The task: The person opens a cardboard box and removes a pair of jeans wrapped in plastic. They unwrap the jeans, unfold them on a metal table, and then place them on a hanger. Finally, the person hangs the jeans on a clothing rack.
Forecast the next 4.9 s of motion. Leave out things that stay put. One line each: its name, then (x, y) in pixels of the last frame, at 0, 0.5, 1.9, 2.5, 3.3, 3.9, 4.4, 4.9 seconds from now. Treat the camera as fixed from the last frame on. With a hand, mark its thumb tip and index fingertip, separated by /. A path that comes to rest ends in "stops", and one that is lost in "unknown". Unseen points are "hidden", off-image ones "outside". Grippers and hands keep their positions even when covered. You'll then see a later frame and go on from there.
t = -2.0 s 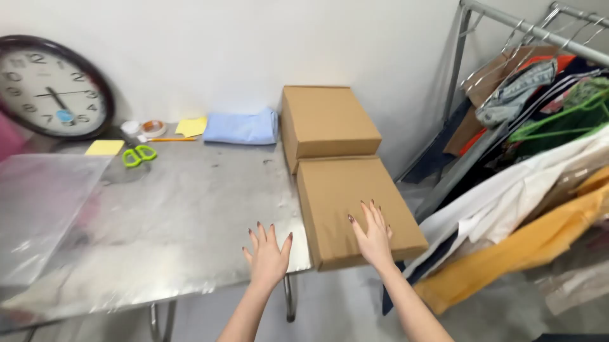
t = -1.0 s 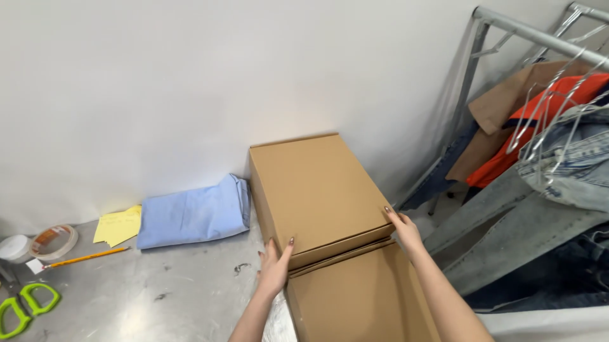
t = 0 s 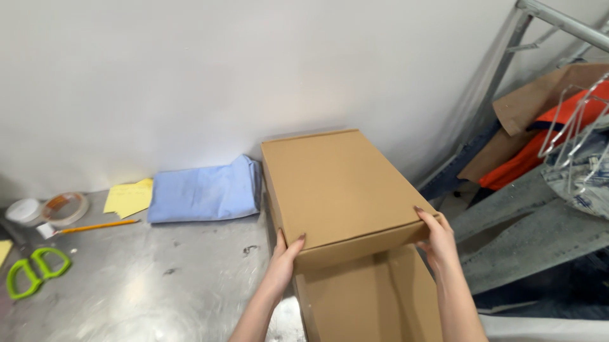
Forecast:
brown cardboard box: (341, 195) (298, 287) outside (83, 341) outside outside outside outside
left hand: (301, 237)/(280, 227) outside outside outside outside outside outside outside
right hand: (418, 211)/(418, 208) (396, 284)/(398, 275) outside outside/(245, 320) outside/(240, 336) outside (188, 273)/(220, 229) (149, 204)/(199, 167)

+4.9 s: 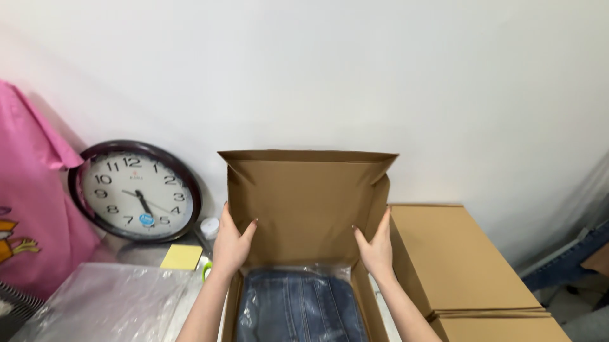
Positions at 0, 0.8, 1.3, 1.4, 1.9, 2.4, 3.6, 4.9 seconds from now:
brown cardboard box: (306, 247) (301, 241) (318, 228) (326, 226) (334, 220) stops
folded blue jeans in clear plastic bag: (300, 309) (300, 309) (300, 309) (300, 309) (300, 309) (335, 309) (288, 320) outside
left hand: (255, 221)/(227, 203) (242, 234)/(235, 240) (254, 231)/(254, 239) (261, 228)/(261, 235) (299, 272)/(300, 264) (300, 293)/(280, 296) (214, 308)/(216, 306) (180, 329)/(156, 316)
right hand: (355, 229)/(390, 208) (363, 226)/(365, 228) (387, 220)/(387, 222) (395, 219)/(394, 220) (377, 268)/(384, 250) (367, 292)/(385, 294) (339, 306)/(341, 298) (283, 294)/(284, 273)

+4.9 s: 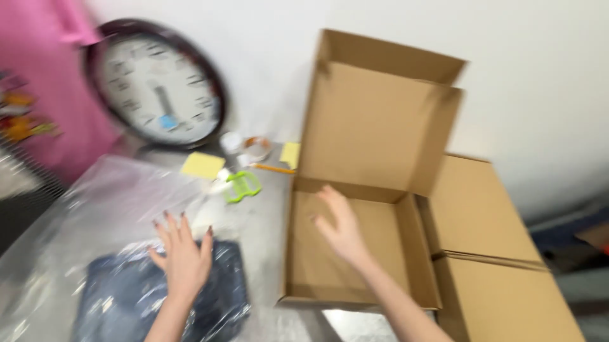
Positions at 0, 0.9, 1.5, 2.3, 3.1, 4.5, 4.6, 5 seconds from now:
brown cardboard box: (369, 185) (359, 175) (367, 250) (372, 289) (359, 271) (414, 230) (410, 229) (405, 255)
left hand: (208, 232)/(183, 217) (293, 153)/(289, 162) (280, 231)/(278, 223) outside/(277, 297) (269, 340)/(280, 292) (321, 186)/(301, 158) (317, 195)/(295, 164) (300, 248)/(278, 204)
right hand: (315, 216)/(318, 197) (424, 173)/(419, 180) (424, 238)/(423, 225) outside/(478, 315) (446, 341)/(442, 309) (502, 232)/(494, 207) (498, 237)/(502, 206) (496, 284)/(526, 247)

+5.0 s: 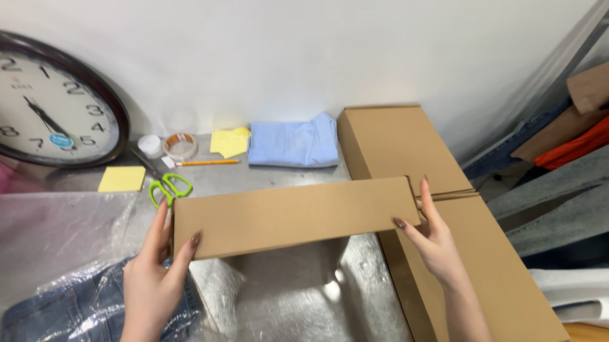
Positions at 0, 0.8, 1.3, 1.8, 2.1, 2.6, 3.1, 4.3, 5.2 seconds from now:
brown cardboard box: (295, 220) (294, 224) (295, 219) (298, 228) (321, 212) (587, 259) outside (401, 255) (401, 255)
folded blue jeans in clear plastic bag: (90, 306) (90, 306) (90, 306) (90, 306) hidden hidden hidden outside (134, 333)
left hand: (194, 242)/(163, 203) (254, 280)/(228, 259) (252, 238)/(234, 217) (227, 269)/(215, 257) (220, 248)/(211, 234) (416, 201)/(407, 188) (470, 232)/(461, 204) (160, 333)/(127, 329) outside
right hand: (400, 223)/(424, 181) (350, 261)/(368, 242) (339, 220)/(355, 202) (360, 244)/(357, 243) (385, 257)/(381, 242) outside outside (229, 286)/(230, 271) (202, 292)/(204, 293)

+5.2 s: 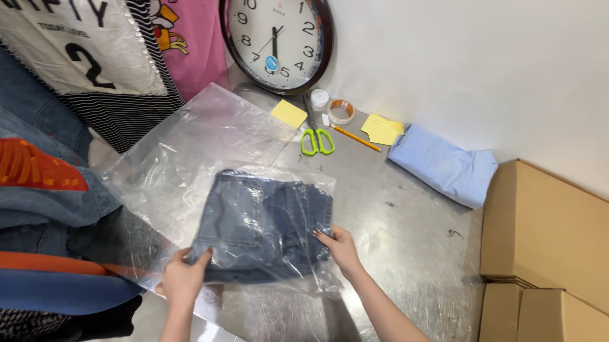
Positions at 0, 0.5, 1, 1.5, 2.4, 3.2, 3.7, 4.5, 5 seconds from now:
folded blue jeans in clear plastic bag: (266, 228) (329, 225) (336, 214) (337, 219) (341, 219) (366, 193) stops
left hand: (211, 250)/(191, 250) (320, 268)/(293, 225) (336, 261)/(349, 242) (345, 261)/(347, 243) (304, 262)/(319, 233) (302, 220)/(321, 204) (382, 312)/(387, 275) (369, 292)/(374, 287) (373, 287)/(373, 288)
right hand: (315, 233)/(315, 235) (372, 240)/(368, 241) (381, 227)/(365, 229) (364, 265)/(360, 268) (420, 244)/(417, 250) (413, 288)/(412, 280) (414, 283)/(428, 269) (409, 288)/(412, 275) (403, 288)/(403, 276)

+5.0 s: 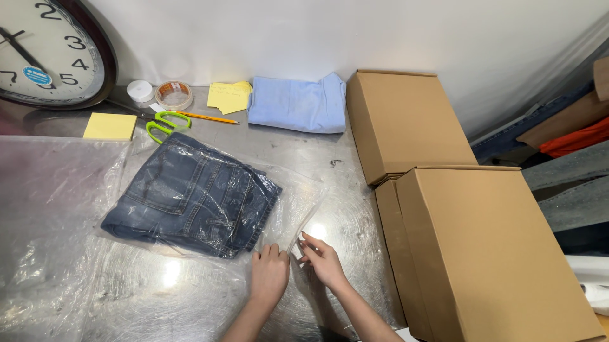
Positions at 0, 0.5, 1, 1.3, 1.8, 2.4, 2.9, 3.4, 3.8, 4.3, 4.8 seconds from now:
left hand: (280, 260)/(282, 261) (289, 259)/(283, 260) (292, 257)/(287, 264) (288, 267)/(283, 272) (270, 311)/(274, 326) (274, 319)/(277, 326) (274, 315)/(276, 325) (261, 324)/(263, 333) (247, 307)/(238, 332) (289, 288)/(280, 276) (285, 278)/(280, 279)
right hand: (303, 246)/(302, 234) (311, 240)/(306, 232) (295, 237)/(298, 248) (304, 240)/(298, 247) (277, 303)/(278, 309) (272, 313)/(275, 329) (295, 271)/(301, 286) (330, 199)/(328, 205) (322, 217)/(318, 224) (310, 251)/(305, 257) (312, 256)/(309, 262)

